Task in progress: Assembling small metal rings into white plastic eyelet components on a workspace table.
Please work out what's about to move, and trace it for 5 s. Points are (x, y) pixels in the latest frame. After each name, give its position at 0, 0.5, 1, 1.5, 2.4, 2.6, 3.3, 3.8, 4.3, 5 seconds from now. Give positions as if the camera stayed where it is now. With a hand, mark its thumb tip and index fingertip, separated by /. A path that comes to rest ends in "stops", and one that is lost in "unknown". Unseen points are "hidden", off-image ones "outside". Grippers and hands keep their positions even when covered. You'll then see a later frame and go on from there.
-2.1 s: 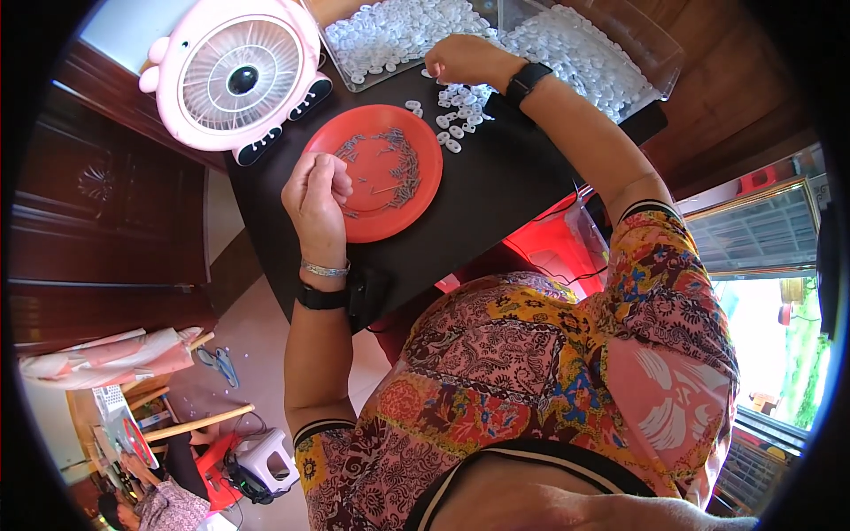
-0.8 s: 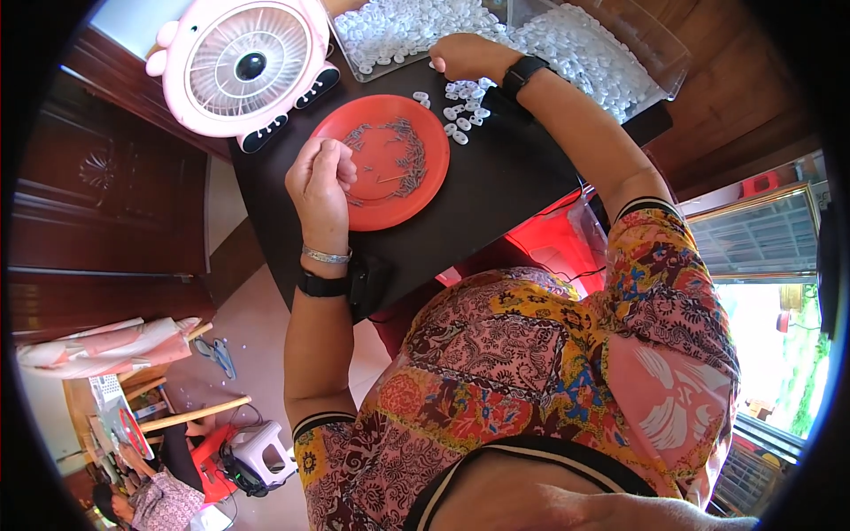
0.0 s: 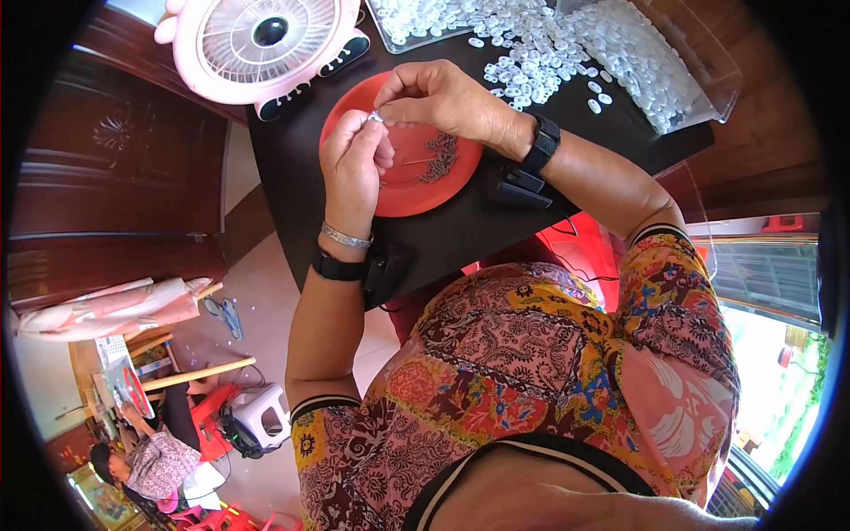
white plastic two-hole insert: (376, 117) (366, 122) (347, 121) (355, 121) (390, 131) (387, 128) (381, 129) (388, 132) stops
left hand: (374, 121)/(385, 136) (360, 123)/(370, 136) (342, 123)/(353, 137) (350, 122)/(361, 135) (386, 135)/(397, 142) (384, 132)/(395, 138) (379, 131)/(388, 141) (385, 134)/(391, 148) stops
right hand: (385, 116)/(380, 112) (395, 117)/(388, 111) (404, 160)/(401, 154) (386, 111)/(378, 104) (380, 114)/(369, 117) (383, 113)/(372, 115) (379, 115)/(386, 125) (382, 115)/(391, 125) (377, 125)/(388, 128) (382, 126)/(391, 129)

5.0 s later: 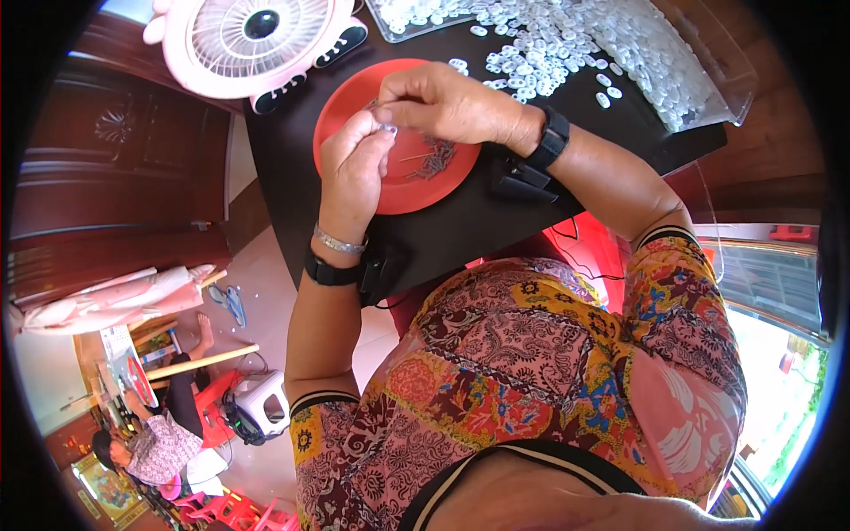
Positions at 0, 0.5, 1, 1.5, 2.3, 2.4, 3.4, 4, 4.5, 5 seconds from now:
white plastic two-hole insert: (389, 129) (380, 123) (373, 122) (373, 121) (376, 118) (377, 118) (379, 122) hidden hidden hidden
white oval plastic eyelet shell: hidden hidden (414, 60) (386, 98) (382, 94) (381, 96) (378, 109) (373, 111) (377, 116) (379, 121)
left hand: (384, 130)/(389, 145) (376, 127)/(379, 141) (371, 123)/(379, 138) (371, 124)/(382, 135) (368, 122)/(382, 132) (370, 122)/(384, 132) (377, 125)/(383, 141) (372, 123)/(383, 136) (372, 117)/(387, 130) (361, 118)/(382, 127)
right hand: (380, 118)/(390, 121) (454, 57)/(461, 50) (412, 56)/(409, 58) (390, 96)/(373, 91) (390, 84)/(385, 82) (388, 87)/(383, 85) (388, 105)/(380, 103) (387, 131)/(377, 111) (390, 136)/(378, 113) (391, 137)/(372, 117)

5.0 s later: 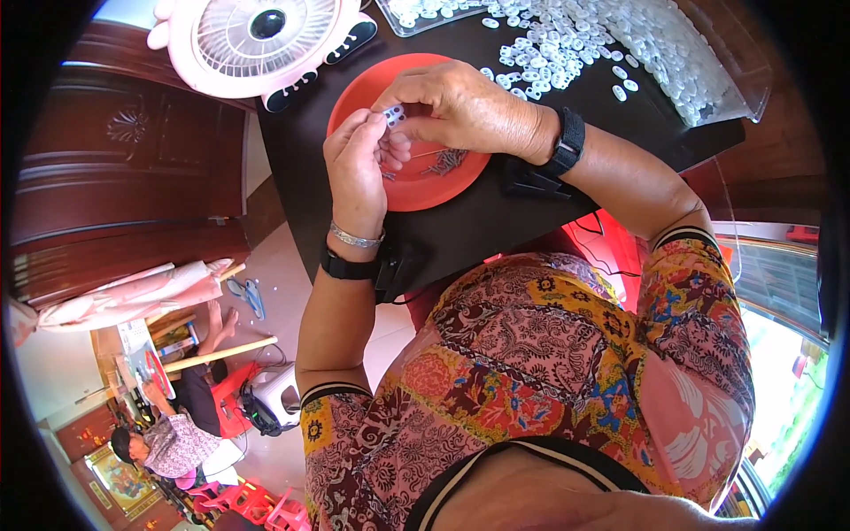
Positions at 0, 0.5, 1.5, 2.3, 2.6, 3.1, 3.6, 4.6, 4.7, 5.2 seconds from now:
white plastic two-hole insert: hidden hidden hidden hidden (403, 95) (385, 111) (367, 108) (388, 111) (389, 113) (399, 116)
left hand: (374, 113)/(396, 122) (375, 118)/(397, 132) (369, 111)/(389, 127) (380, 111)/(396, 126) (398, 107)/(409, 114) (384, 113)/(395, 124) (364, 110)/(379, 120) (387, 113)/(398, 127) (389, 115)/(400, 127) (399, 118)/(409, 134)

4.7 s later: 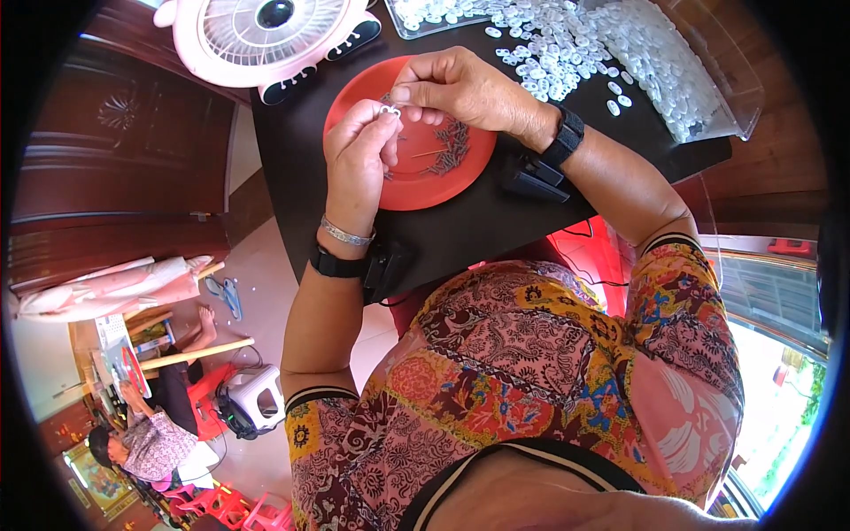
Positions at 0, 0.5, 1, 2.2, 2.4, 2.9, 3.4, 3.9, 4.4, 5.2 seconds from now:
white oval plastic eyelet shell: hidden hidden hidden (399, 90) (396, 93) (397, 94) (388, 105) (389, 109) (389, 113) (393, 115)
left hand: (390, 114)/(399, 127) (400, 118)/(408, 134) (383, 114)/(393, 129) (384, 110)/(398, 123) (385, 113)/(397, 126) (390, 115)/(400, 130) (385, 115)/(399, 126) (374, 108)/(396, 115) (372, 109)/(397, 113) (371, 117)/(401, 121)
right hand: (395, 95)/(401, 108) (398, 108)/(407, 113) (447, 23)/(452, 23) (408, 82)/(393, 81) (405, 85)/(390, 84) (404, 90)/(391, 86) (402, 112)/(385, 98) (401, 127)/(386, 101) (395, 132)/(378, 104) (396, 136)/(385, 115)

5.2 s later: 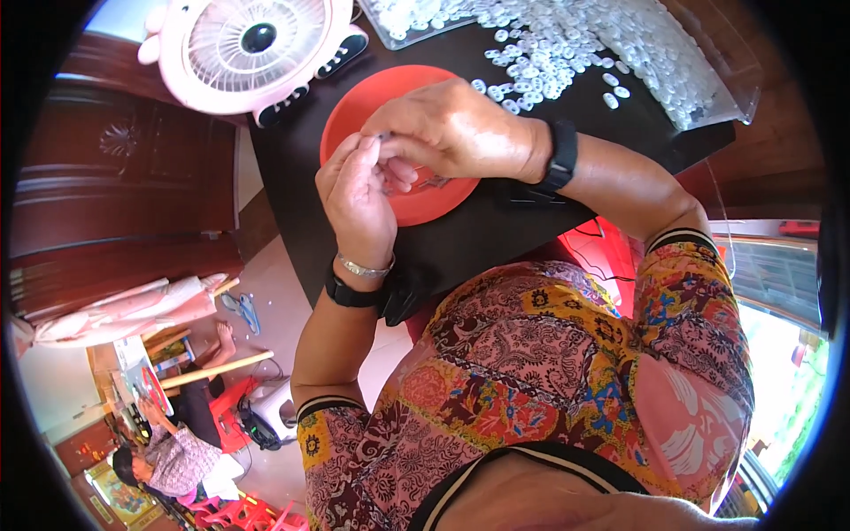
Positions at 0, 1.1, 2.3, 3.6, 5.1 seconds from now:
white plastic two-hole insert: hidden hidden (392, 133) (369, 126) (383, 135)
left hand: (362, 140)/(393, 140) (361, 130)/(389, 135) (380, 128)/(396, 133) (365, 128)/(381, 135) (380, 136)/(391, 150)
right hand: (389, 155)/(376, 136) (487, 51)/(486, 45) (391, 125)/(391, 119) (385, 105)/(376, 105) (381, 117)/(385, 124)

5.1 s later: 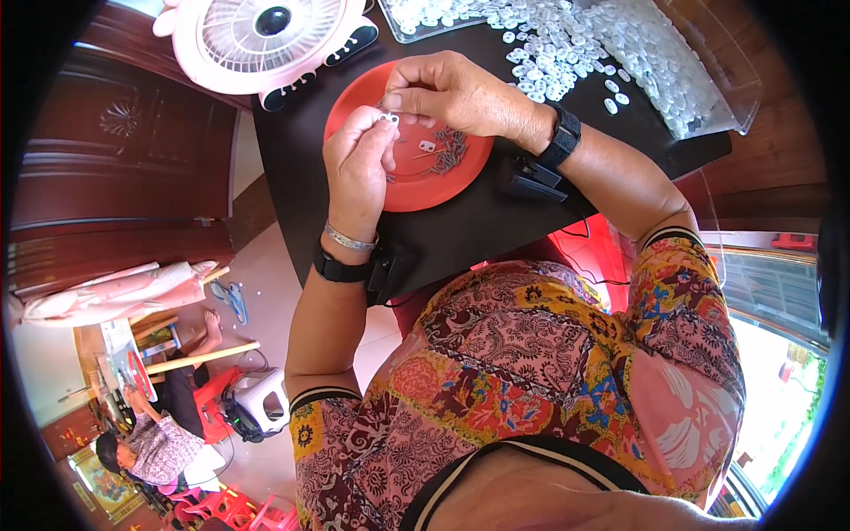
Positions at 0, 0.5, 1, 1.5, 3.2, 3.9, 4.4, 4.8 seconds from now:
right hand: (389, 101)/(392, 109) (388, 107)/(400, 110) (390, 111)/(405, 111) (390, 103)/(402, 113) (390, 112)/(399, 118) (471, 14)/(476, 12) (501, 34)/(504, 25) (415, 83)/(405, 80)

